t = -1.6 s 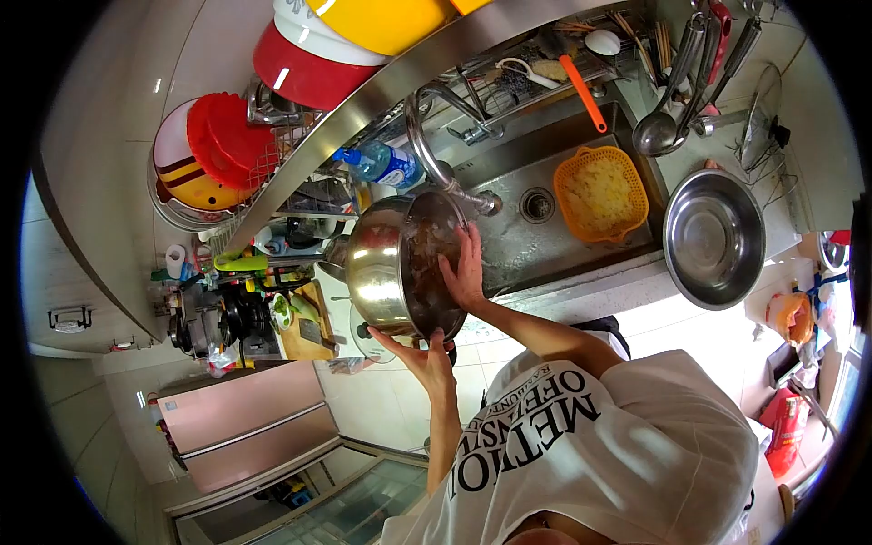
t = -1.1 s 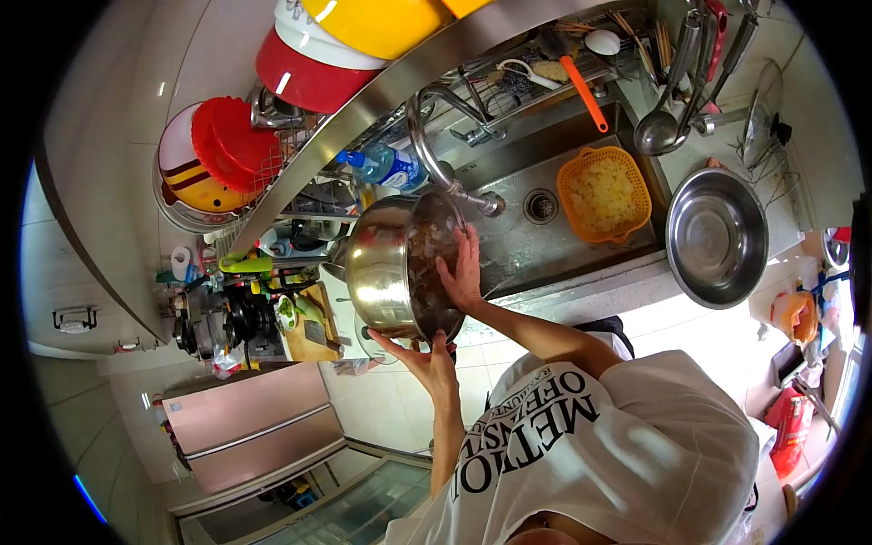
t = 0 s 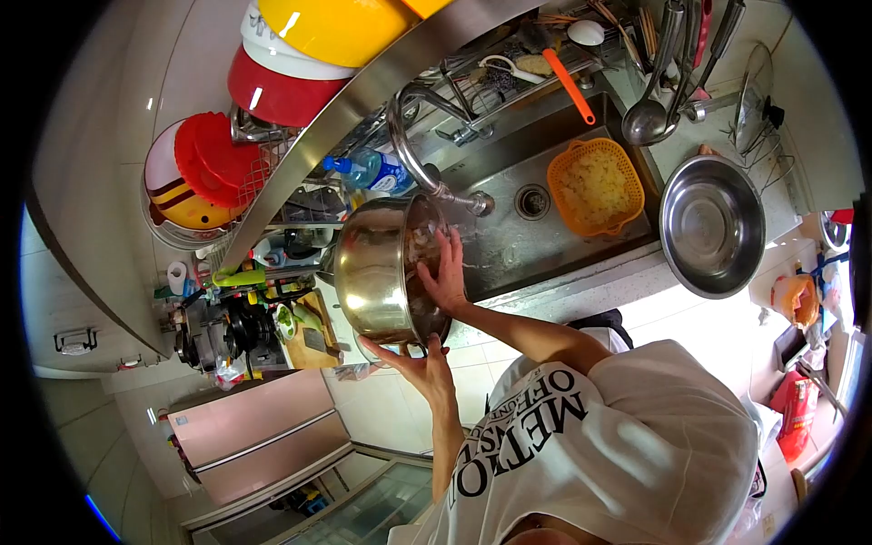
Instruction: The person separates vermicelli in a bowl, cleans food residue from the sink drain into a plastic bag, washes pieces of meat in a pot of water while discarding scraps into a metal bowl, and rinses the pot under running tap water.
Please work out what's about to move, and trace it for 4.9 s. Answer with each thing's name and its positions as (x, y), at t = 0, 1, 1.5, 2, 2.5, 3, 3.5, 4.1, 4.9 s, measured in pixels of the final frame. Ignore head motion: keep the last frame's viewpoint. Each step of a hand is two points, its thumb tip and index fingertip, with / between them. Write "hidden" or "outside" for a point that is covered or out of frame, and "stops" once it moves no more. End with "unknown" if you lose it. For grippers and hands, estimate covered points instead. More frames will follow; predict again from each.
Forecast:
large steel pot with black handles: (394, 271) (393, 275) (396, 275) (398, 276) (401, 277) (403, 278) (407, 278) (427, 266) (468, 235)
left hand: (432, 338)/(360, 336) (428, 344)/(360, 340) (436, 341)/(366, 340) (441, 341)/(370, 340) (438, 345)/(369, 344) (445, 342)/(374, 343) (446, 341)/(376, 338) (453, 329)/(394, 321) (470, 284)/(439, 287)

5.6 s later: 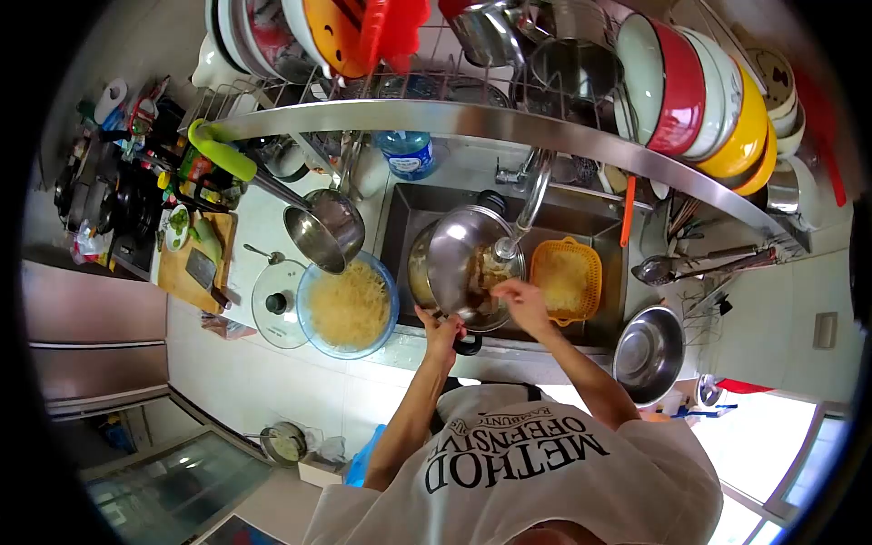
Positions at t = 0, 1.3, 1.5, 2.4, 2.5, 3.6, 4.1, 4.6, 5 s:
left hand: (457, 317)/(414, 309) (466, 313)/(427, 311) (465, 314)/(427, 313) (456, 311)/(416, 298) (453, 311)/(414, 298) (456, 315)/(417, 305) (454, 321)/(431, 307) (462, 313)/(444, 300) (456, 311)/(430, 299)
right hand: (504, 295)/(495, 286) (482, 239)/(475, 235) (481, 238)/(475, 233) (497, 260)/(499, 229) (496, 259)/(497, 233) (499, 259)/(503, 236) (484, 243)/(491, 220) (477, 278)/(472, 252) (505, 267)/(499, 242)

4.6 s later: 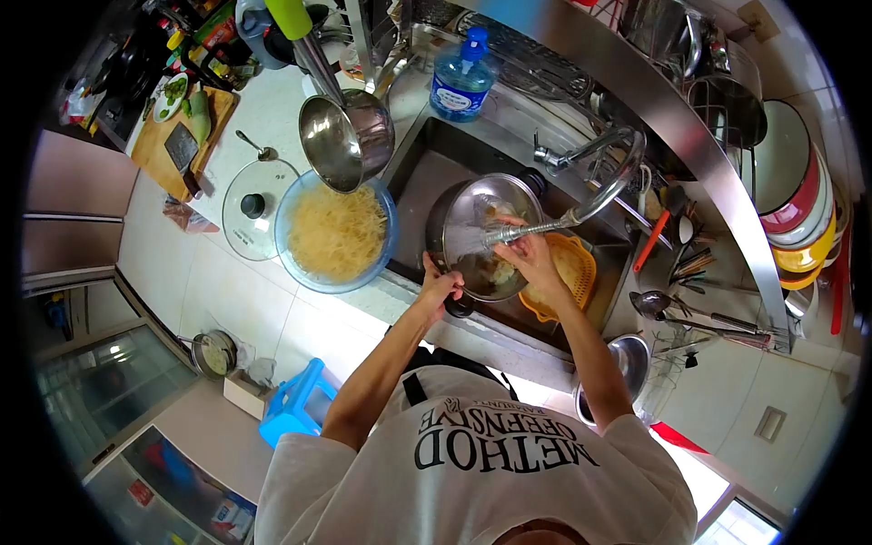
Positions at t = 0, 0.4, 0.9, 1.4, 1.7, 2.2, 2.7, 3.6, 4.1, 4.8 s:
large steel pot with black handles: (486, 238) (478, 232) (480, 239) (480, 250) (474, 257) (481, 261) (486, 266) (486, 270) (464, 311) (447, 325)
left hand: (459, 279)/(443, 258) (456, 275)/(429, 252) (458, 294)/(413, 266) (463, 308)/(417, 286) (461, 316)/(414, 294) (476, 319)/(425, 296) (480, 322)/(428, 298) (474, 325)/(445, 303) (432, 366)/(423, 344) (380, 368)/(366, 335)
right hand: (497, 250)/(500, 221) (527, 249)/(530, 221) (561, 242)/(558, 208) (549, 171)/(542, 155) (535, 153)/(537, 139) (547, 166)/(540, 146) (551, 161)/(540, 143) (549, 149)/(549, 144) (534, 309)/(535, 291) (445, 329)/(447, 314)

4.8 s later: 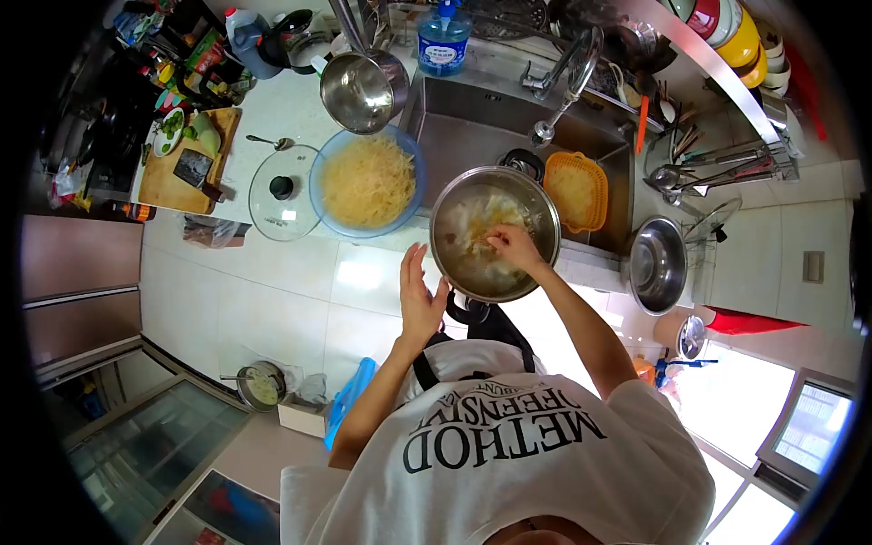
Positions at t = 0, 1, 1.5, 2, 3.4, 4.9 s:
left hand: (446, 278)/(425, 246) (509, 263)/(511, 257) (483, 230)/(484, 205) (486, 251)/(493, 236) (481, 250)/(481, 230) (475, 221)/(470, 206)
right hand: (492, 246)/(489, 233) (543, 224)/(551, 188) (547, 223)/(556, 187) (547, 223)/(555, 187) (546, 222)/(555, 186) (487, 203)/(481, 194)

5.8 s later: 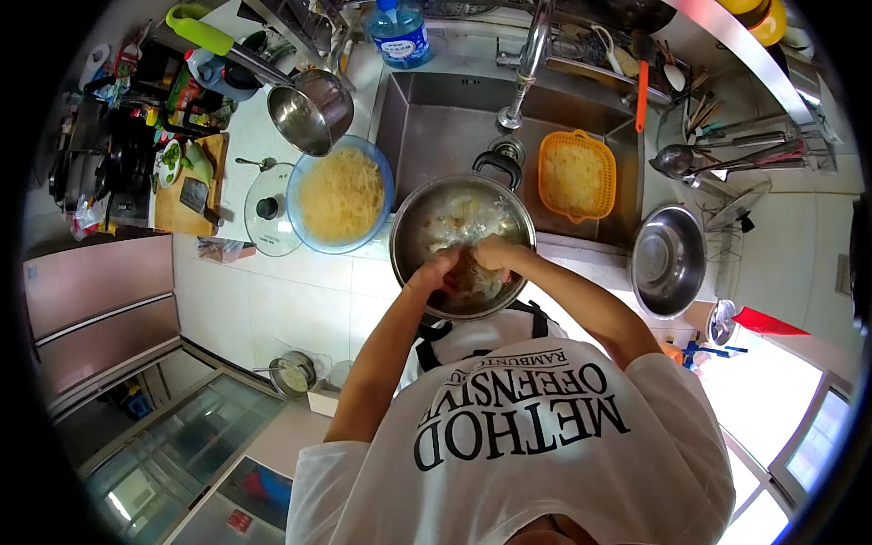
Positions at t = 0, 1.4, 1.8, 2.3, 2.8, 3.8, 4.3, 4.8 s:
handful of meat pieces: (466, 270) (463, 243) (461, 254) (459, 259) (464, 265) (465, 263) (464, 266) (407, 257)
left hand: (462, 245)/(463, 261) (451, 223)/(472, 224) (448, 233)/(471, 227) (441, 234)/(462, 227) (444, 235)/(465, 228) (452, 242)/(471, 234) (451, 241)/(459, 240) (395, 226)/(402, 228)
right hand: (477, 258)/(487, 263) (475, 271)/(451, 255) (446, 286)/(441, 255) (446, 282)/(444, 265) (448, 284)/(452, 272) (452, 287)/(450, 272) (495, 231)/(488, 221) (536, 251)/(529, 240)

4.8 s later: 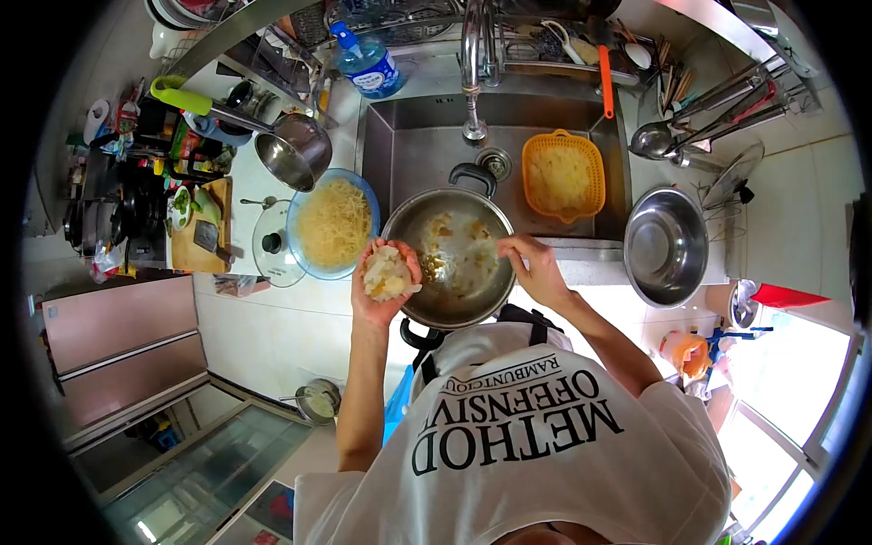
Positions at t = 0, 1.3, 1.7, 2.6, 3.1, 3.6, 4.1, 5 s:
handful of meat pieces: (387, 274) (431, 273) (437, 277) (462, 267) (647, 252) (659, 243) stops
left hand: (370, 246)/(375, 247) (416, 260)/(435, 253) (427, 266)/(447, 255) (461, 263)/(474, 251) (661, 237)/(661, 240) (655, 242)/(657, 235) (420, 262)/(420, 237) (447, 270)/(452, 246)
right hand: (513, 255)/(503, 245) (418, 289)/(422, 261) (437, 298)/(441, 270) (470, 288)/(474, 265) (680, 255)/(680, 243) (677, 265)/(676, 254) (540, 289)/(531, 273) (475, 247)/(461, 241)

